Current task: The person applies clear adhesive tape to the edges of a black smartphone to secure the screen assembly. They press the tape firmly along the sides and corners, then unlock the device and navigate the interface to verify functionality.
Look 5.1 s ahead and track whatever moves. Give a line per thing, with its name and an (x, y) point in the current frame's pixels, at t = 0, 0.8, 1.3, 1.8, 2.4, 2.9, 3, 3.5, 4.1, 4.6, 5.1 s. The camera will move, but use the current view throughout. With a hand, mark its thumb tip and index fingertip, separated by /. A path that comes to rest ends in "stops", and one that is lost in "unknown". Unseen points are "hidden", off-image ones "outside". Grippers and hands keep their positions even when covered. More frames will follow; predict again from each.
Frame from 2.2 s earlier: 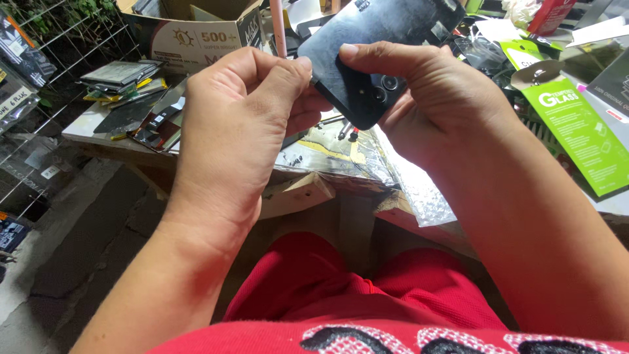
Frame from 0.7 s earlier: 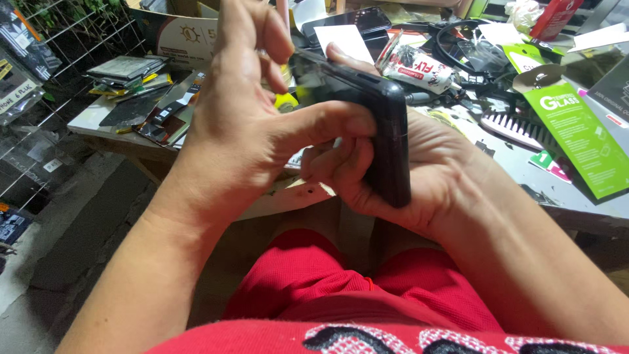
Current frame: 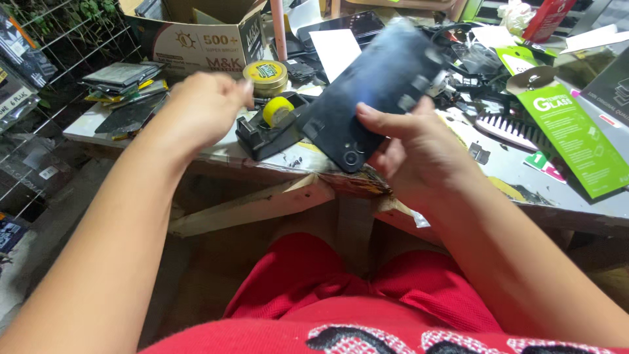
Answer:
black smartphone: (371, 95) (298, 103) (321, 85) (429, 23) outside outside outside outside (460, 106) (449, 179) (445, 200)
small piece of clear tape: hidden (239, 130) hidden hidden (406, 78) (398, 72) (404, 73) (496, 140) hidden hidden hidden
left hand: (256, 84)/(249, 104) (231, 124)/(241, 139) (216, 113)/(225, 128) (380, 83)/outside (398, 29)/outside (399, 48)/outside (401, 51)/outside unknown
right hand: (366, 108)/(385, 77) (300, 105)/(295, 93) (329, 81)/(323, 79) (437, 52)/(409, 22) outside (425, 33)/(411, 6) (432, 24)/outside outside (385, 80)/(373, 123) (392, 149)/(426, 209) (383, 174)/(406, 223)

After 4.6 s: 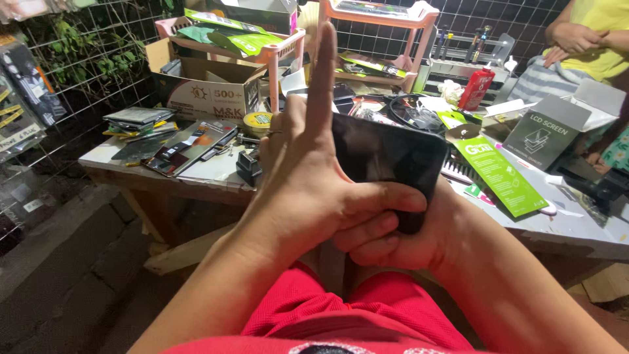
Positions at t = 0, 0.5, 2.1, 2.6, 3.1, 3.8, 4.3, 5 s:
black smartphone: (385, 165) (388, 185) (413, 252) (472, 294) (547, 351) outside (564, 303) (413, 254)
SIM card tray: hidden hidden hidden hidden hidden outside outside (471, 237)
small piece of clear tape: hidden hidden (456, 316) outside outside outside hidden hidden
left hand: (415, 206)/(313, 30) (431, 182)/(325, 59) (380, 192)/(389, 198) (433, 222)/(442, 232) (515, 262)/(517, 276) (535, 266)/(535, 280) (521, 230)/(523, 234) (427, 192)/(421, 202)
right hand: (355, 155)/(375, 188) (350, 175)/(365, 203) unknown

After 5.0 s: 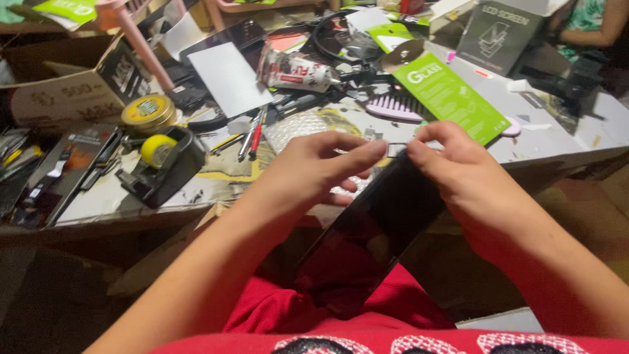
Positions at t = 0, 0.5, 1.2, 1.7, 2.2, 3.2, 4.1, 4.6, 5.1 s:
black smartphone: (371, 231) (326, 239) (309, 251) (307, 249) (298, 255) (326, 215) (307, 206) (291, 186) (313, 187)
SIM card tray: (432, 201) (259, 151) (268, 177) (268, 180) hidden hidden hidden hidden hidden
small piece of clear tape: hidden hidden hidden hidden hidden hidden (322, 123) (290, 105) (309, 103)
left hand: (370, 158)/(370, 165) (256, 136)/(268, 132) (258, 171)/(263, 166) (253, 173)/(271, 171) (231, 185)/(325, 182) (269, 207)/(344, 222) (252, 191)/(336, 204) (254, 178)/(329, 188) (271, 171)/(351, 179)
right hand: (414, 146)/(407, 148) (327, 153)/(321, 154) (289, 160)/(289, 162) (287, 158)/(290, 162) (279, 164)/(284, 165) (311, 123)/(313, 125) (339, 89)/(329, 88) (349, 158)/(321, 119) (350, 147)/(288, 131)

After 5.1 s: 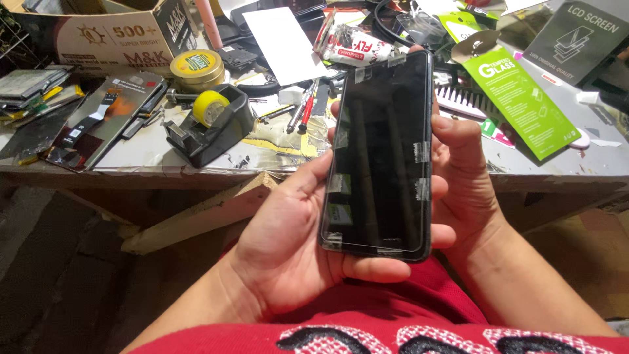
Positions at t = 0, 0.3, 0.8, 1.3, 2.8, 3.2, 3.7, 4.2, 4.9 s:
black smartphone: (379, 157) (386, 160) (391, 162) (399, 165) (392, 167) (394, 164) (388, 163) (391, 167) (371, 157)
small piece of clear tape: (396, 60) (400, 61) (405, 62) (412, 66) (410, 63) (414, 62) (407, 61) (405, 64) (383, 71)
left hand: (334, 134)/(427, 153) (341, 141)/(428, 156) (331, 136)/(430, 161) (389, 213)/(413, 141) (362, 156)/(428, 179) (381, 178)/(422, 164) (387, 177)/(406, 171) (395, 206)/(395, 175) (341, 162)/(381, 161)
right hand: (443, 114)/(354, 94) (446, 114)/(353, 99) (447, 120)/(357, 96) (466, 128)/(361, 96) (455, 135)/(353, 100) (456, 130)/(361, 99) (448, 131)/(356, 98) (446, 132)/(359, 104) (441, 125)/(376, 87)

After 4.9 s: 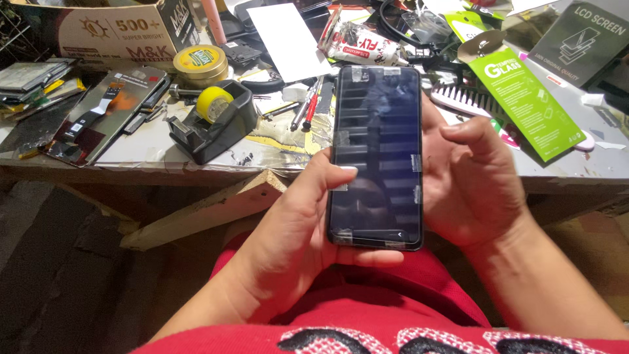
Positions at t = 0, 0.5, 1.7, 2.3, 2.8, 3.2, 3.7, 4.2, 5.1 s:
black smartphone: (376, 157) (378, 154) (379, 149) (380, 150) (380, 151) (380, 147) (415, 136) (465, 106) (436, 107)
small piece of clear tape: (391, 71) (390, 66) (395, 56) (396, 54) (394, 59) (394, 54) (439, 14) outside outside
left hand: (346, 163)/(387, 162) (336, 156)/(379, 149) (334, 156)/(386, 150) (338, 159)/(376, 152) (349, 170)/(377, 151) (374, 216)/(378, 135) (409, 233)/(416, 117) (424, 232)/(455, 65) (427, 207)/(429, 89)
right hand: (449, 126)/(382, 87) (421, 202)/(378, 114) (389, 234)/(396, 98) (388, 236)/(395, 98) (432, 233)/(393, 108) (438, 209)/(392, 107) (498, 229)/(426, 84) (515, 240)/(465, 40) (524, 224)/(436, 60)

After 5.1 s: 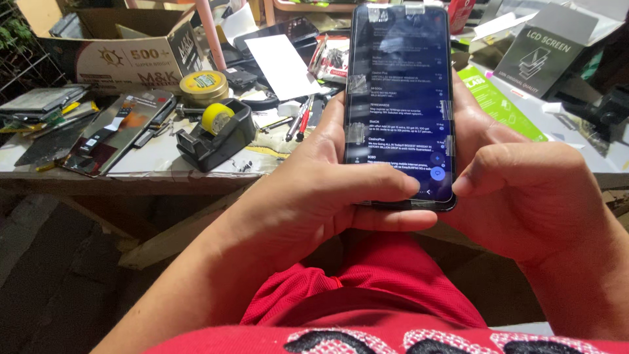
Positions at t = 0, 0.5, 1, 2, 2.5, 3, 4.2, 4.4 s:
black smartphone: (401, 106) (395, 107) (397, 109) (389, 111) (382, 118) (383, 124) stops
small piece of clear tape: (415, 8) (411, 15) (408, 16) (401, 22) (397, 31) (400, 42) (404, 46) (405, 45)
left hand: (397, 181)/(396, 95) (397, 183)/(390, 97) (367, 193)/(395, 95) (360, 195)/(382, 94) (356, 194)/(372, 102) (364, 207)/(378, 123) (373, 206)/(377, 114) (372, 208)/(376, 116)
right hand: (473, 190)/(400, 73) (468, 189)/(392, 68) (472, 184)/(387, 74) (427, 150)/(382, 88) (418, 122)/(371, 128) (403, 131)/(368, 147) (415, 123)/(373, 147) (418, 117)/(372, 145)

